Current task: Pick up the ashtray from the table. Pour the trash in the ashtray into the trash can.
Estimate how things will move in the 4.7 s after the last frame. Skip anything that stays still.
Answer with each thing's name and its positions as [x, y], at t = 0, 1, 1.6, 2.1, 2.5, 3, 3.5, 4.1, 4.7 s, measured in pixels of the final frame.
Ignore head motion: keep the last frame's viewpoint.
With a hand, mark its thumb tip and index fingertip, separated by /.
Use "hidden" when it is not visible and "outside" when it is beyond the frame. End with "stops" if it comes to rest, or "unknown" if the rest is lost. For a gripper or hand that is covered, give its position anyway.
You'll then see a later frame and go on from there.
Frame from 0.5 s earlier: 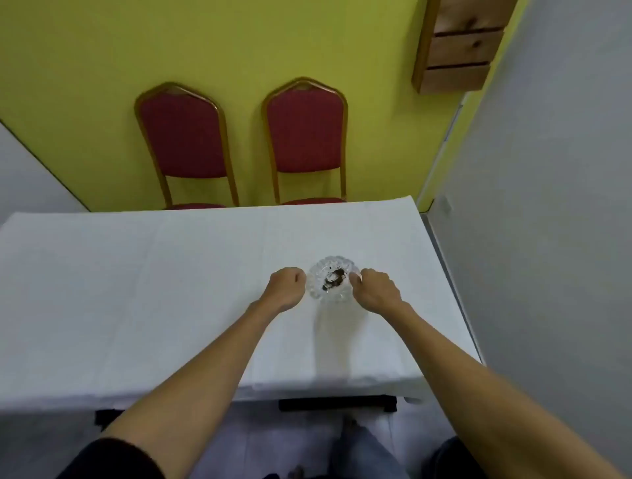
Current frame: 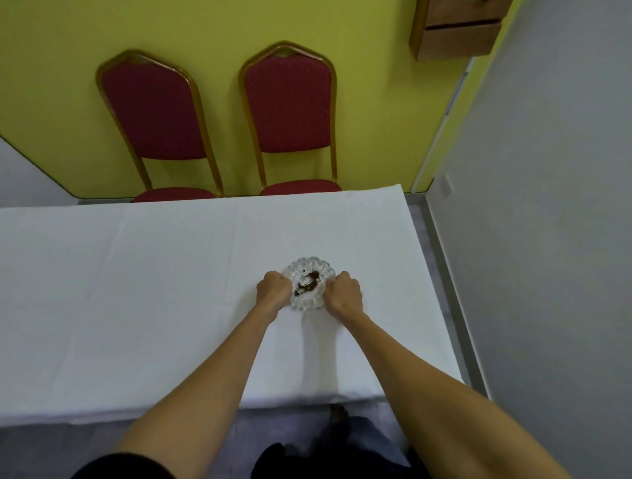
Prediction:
clear glass ashtray: [309, 282] [403, 391] outside outside outside [451, 478] [444, 469] stops
brown ash and debris: [308, 283] [401, 393] outside outside outside [449, 478] hidden hidden hidden
left hand: [278, 285]/[286, 290] [387, 352]/[378, 369] outside outside [462, 462]/[452, 459] [453, 452]/[441, 458] [441, 447]/[450, 436] [442, 453]/[451, 440] [440, 455]/[450, 444]
right hand: [332, 281]/[338, 285] [436, 418]/[432, 398] outside outside outside outside outside/[448, 477] stops

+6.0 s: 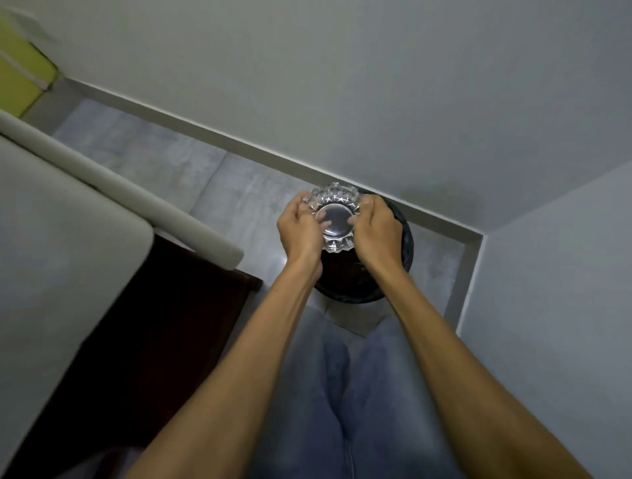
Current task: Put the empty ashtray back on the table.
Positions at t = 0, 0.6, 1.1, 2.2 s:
clear glass ashtray: [335, 217] outside hidden hidden

